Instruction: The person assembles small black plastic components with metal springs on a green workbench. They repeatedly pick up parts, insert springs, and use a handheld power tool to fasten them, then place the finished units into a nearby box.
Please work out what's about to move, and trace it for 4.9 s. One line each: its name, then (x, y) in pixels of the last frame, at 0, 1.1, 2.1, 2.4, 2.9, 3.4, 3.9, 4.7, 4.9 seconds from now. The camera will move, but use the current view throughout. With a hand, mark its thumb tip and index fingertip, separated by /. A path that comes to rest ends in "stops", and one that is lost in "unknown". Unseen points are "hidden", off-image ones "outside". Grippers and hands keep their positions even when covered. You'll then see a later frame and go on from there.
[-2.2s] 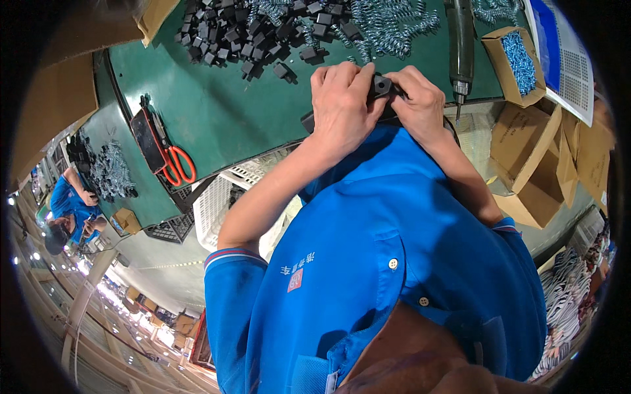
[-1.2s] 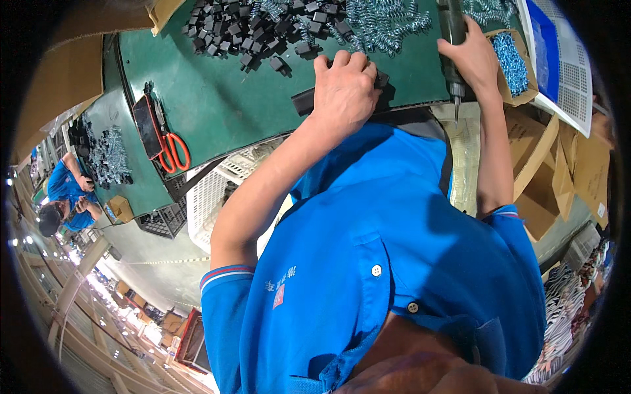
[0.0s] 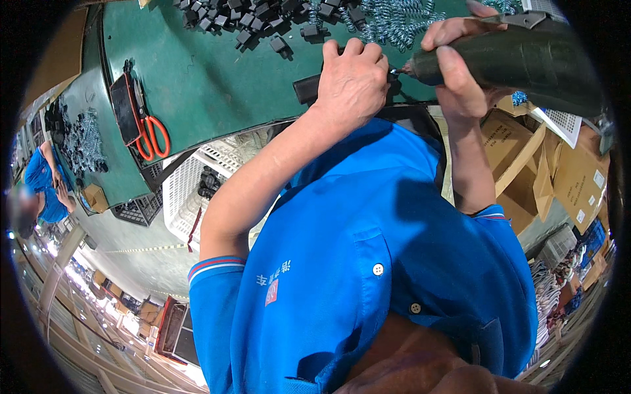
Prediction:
dark green electric screwdriver: (513, 61) (469, 40) stops
black plastic oval housing: hidden hidden hidden outside (322, 80) (330, 86) stops
metal coil spring: hidden hidden hidden hidden hidden hidden (345, 20) (346, 50) (355, 63)
small blue screw: hidden hidden hidden (443, 127) (445, 116) (453, 117) stops
right hand: (431, 51)/(472, 4) (503, 52)/(509, 46) (464, 139)/(463, 137) (444, 129)/(444, 122) (439, 120)/(444, 109) (448, 119)/(454, 110) (452, 122)/(454, 114) (450, 123)/(453, 110) (455, 122)/(458, 109)

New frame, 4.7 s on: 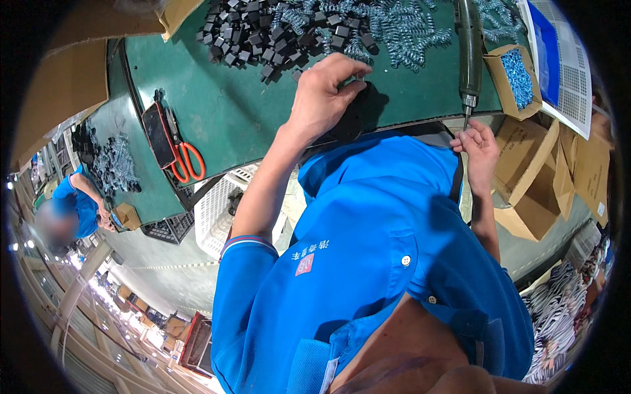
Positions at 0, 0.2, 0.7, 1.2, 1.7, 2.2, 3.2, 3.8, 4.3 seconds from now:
black plastic oval housing: (347, 116) (347, 116) (347, 116) (347, 116) (306, 125) (168, 150) hidden hidden hidden
metal coil spring: (359, 77) (368, 88) (364, 93) hidden hidden hidden hidden hidden hidden
left hand: (360, 85)/(365, 69) (364, 93)/(368, 80) (361, 99)/(365, 83) (267, 86)/(283, 78) (318, 142)/(304, 120) (208, 147)/(198, 154) outside unknown
right hand: (463, 133)/(465, 120) (467, 131)/(469, 119) (464, 131)/(467, 118) (478, 132)/(472, 124) (375, 103)/(365, 99) (388, 97)/(386, 92) (396, 101)/(388, 96) (434, 100)/(426, 100) (462, 145)/(466, 133)

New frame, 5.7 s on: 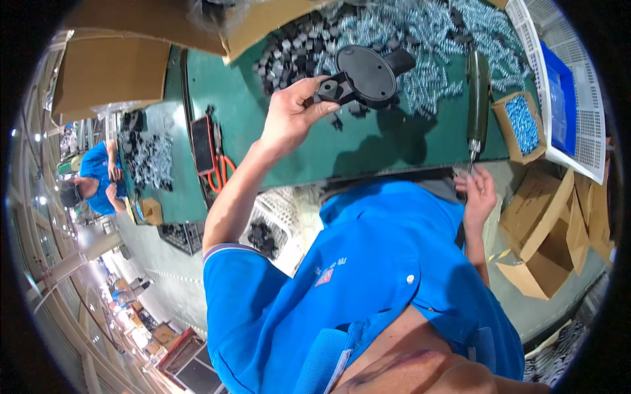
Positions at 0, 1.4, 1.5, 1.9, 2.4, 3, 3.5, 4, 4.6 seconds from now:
black plastic oval housing: (367, 75) (362, 151) (362, 151) (362, 151) (362, 151) (369, 148) (362, 149) (359, 163) (385, 176)
small black plastic cap: hidden (392, 92) (392, 92) (392, 92) (394, 90) (382, 111) (368, 116) (372, 131) (396, 145)
left hand: (337, 108)/(329, 87) (364, 121)/(373, 112) (366, 127)/(378, 117) (353, 128)/(365, 120) (365, 150)/(335, 127) (378, 146)/(358, 123) (376, 148)/(360, 125) (344, 135)/(372, 136) (385, 158)/(393, 145)
right hand: (469, 176)/(473, 165) (470, 174)/(475, 165) (471, 175)/(477, 166) (472, 173)/(479, 162) (399, 95)/(411, 87) (388, 118)/(389, 105) (373, 125)/(374, 108) (375, 140)/(379, 127) (394, 154)/(404, 150)

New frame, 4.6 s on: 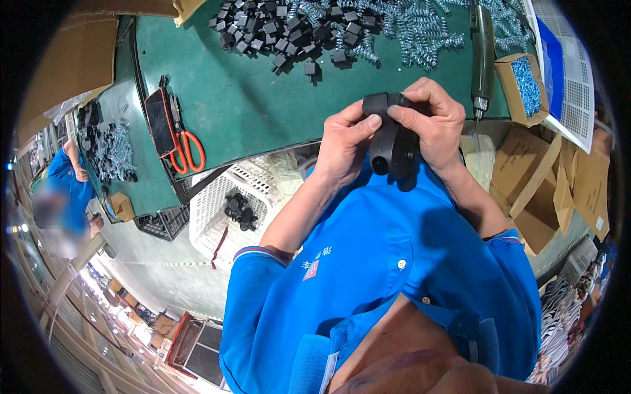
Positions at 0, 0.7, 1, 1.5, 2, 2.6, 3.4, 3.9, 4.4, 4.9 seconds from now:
dark green electric screwdriver: (482, 54) (482, 54) (482, 54) (482, 54) (482, 54) (482, 48) (501, 39) (492, 44) (488, 44) (481, 52)
black plastic oval housing: (393, 141) (384, 133) (384, 111) (390, 106) (384, 107) (360, 104) (354, 103) stops
small black plastic cap: (396, 100) (392, 101) (381, 89) (395, 90) (393, 87) (397, 87) stops
left hand: (378, 115)/(385, 99) (376, 118)/(372, 93) (378, 102)/(370, 75) (381, 101)/(376, 87) (381, 100)/(378, 86) (385, 94)/(382, 81) (387, 99)/(383, 82) stops
right hand: (391, 110)/(402, 106) (393, 112)/(392, 101) (396, 96)/(389, 84) (401, 95)/(393, 81) (394, 97)/(396, 85) (466, 60)/(496, 46) (465, 43)/outside (444, 52)/(466, 2) (444, 50)/outside (431, 64)/(436, 7)

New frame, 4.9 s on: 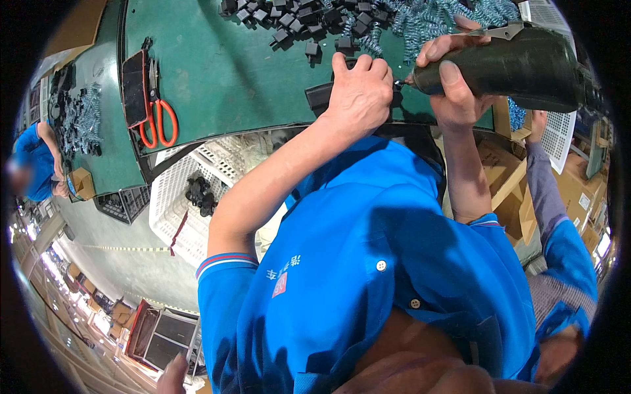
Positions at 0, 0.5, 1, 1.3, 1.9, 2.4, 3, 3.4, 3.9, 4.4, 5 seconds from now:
dark green electric screwdriver: (503, 69) (502, 80) (479, 67) (478, 72) stops
black plastic oval housing: (353, 94) (351, 93) (346, 77) (199, 188) hidden hidden hidden hidden hidden hidden hidden
black plastic oval housing: hidden hidden hidden hidden outside outside (382, 102) (359, 85) (356, 103) (376, 105) (376, 105)
small black plastic cap: (396, 87) (393, 87) (368, 81) hidden hidden hidden hidden hidden hidden hidden hidden
metal coil spring: hidden hidden hidden hidden hidden hidden hidden hidden hidden (405, 61) (418, 40)
small blue screw: (399, 84) (394, 85) (364, 78) hidden hidden hidden hidden hidden hidden hidden hidden
left hand: (383, 95)/(382, 77) (379, 94)/(381, 80) (358, 93)/(357, 64) (201, 185)/(185, 174) outside outside (367, 138)/(388, 130) (347, 105)/(323, 78) (355, 140)/(332, 130) (399, 67)/(402, 58) (420, 42)/(416, 38)
right hand: (445, 67)/(462, 18) (425, 84)/(426, 23) (470, 76)/(483, 64) (510, 99)/(515, 90) (523, 119)/(521, 119) (448, 150)/(444, 149) (446, 141)/(439, 136) (444, 144)/(438, 140) (442, 142)/(434, 139) (442, 139)/(434, 135) (467, 105)/(459, 90)

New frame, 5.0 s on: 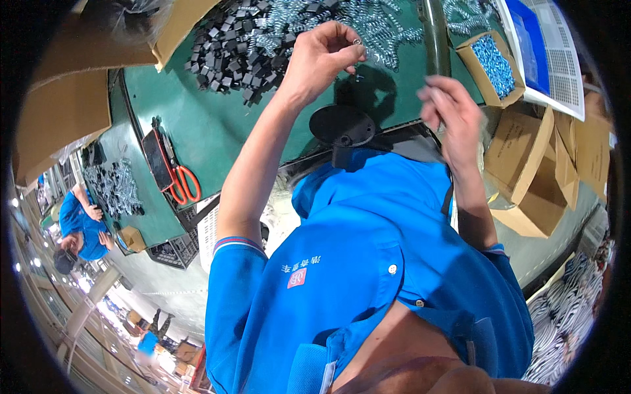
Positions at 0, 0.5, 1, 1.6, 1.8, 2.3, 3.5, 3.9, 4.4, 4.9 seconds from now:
black plastic oval housing: (342, 126) (342, 126) (342, 126) (355, 122) (355, 126) (359, 124) (364, 121) (364, 152) (350, 125) (361, 114)
small black plastic cap: hidden hidden (339, 1) (363, 55) (358, 64) (359, 79) (361, 83) (358, 107) hidden hidden
metal coil spring: (361, 48) (337, 57) (323, 84) (352, 85) (350, 87) (353, 86) hidden hidden hidden hidden
left hand: (363, 50)/(360, 47) (327, 51)/(333, 60) (318, 89)/(311, 83) (356, 94)/(340, 83) (358, 97)/(340, 83) (357, 106)/(337, 88) (332, 91)/(342, 85) (342, 129)/(345, 107) (334, 102)/(329, 90) (342, 99)/(334, 99)
right hand: (435, 89)/(426, 77) (348, 59)/(347, 52) (336, 5)/outside (370, 69)/(361, 43) (367, 76)/(357, 55) (371, 86)/(357, 69) (361, 87)/(363, 69) (359, 119)/(361, 99) (359, 92)/(354, 78) (353, 88)/(344, 77)

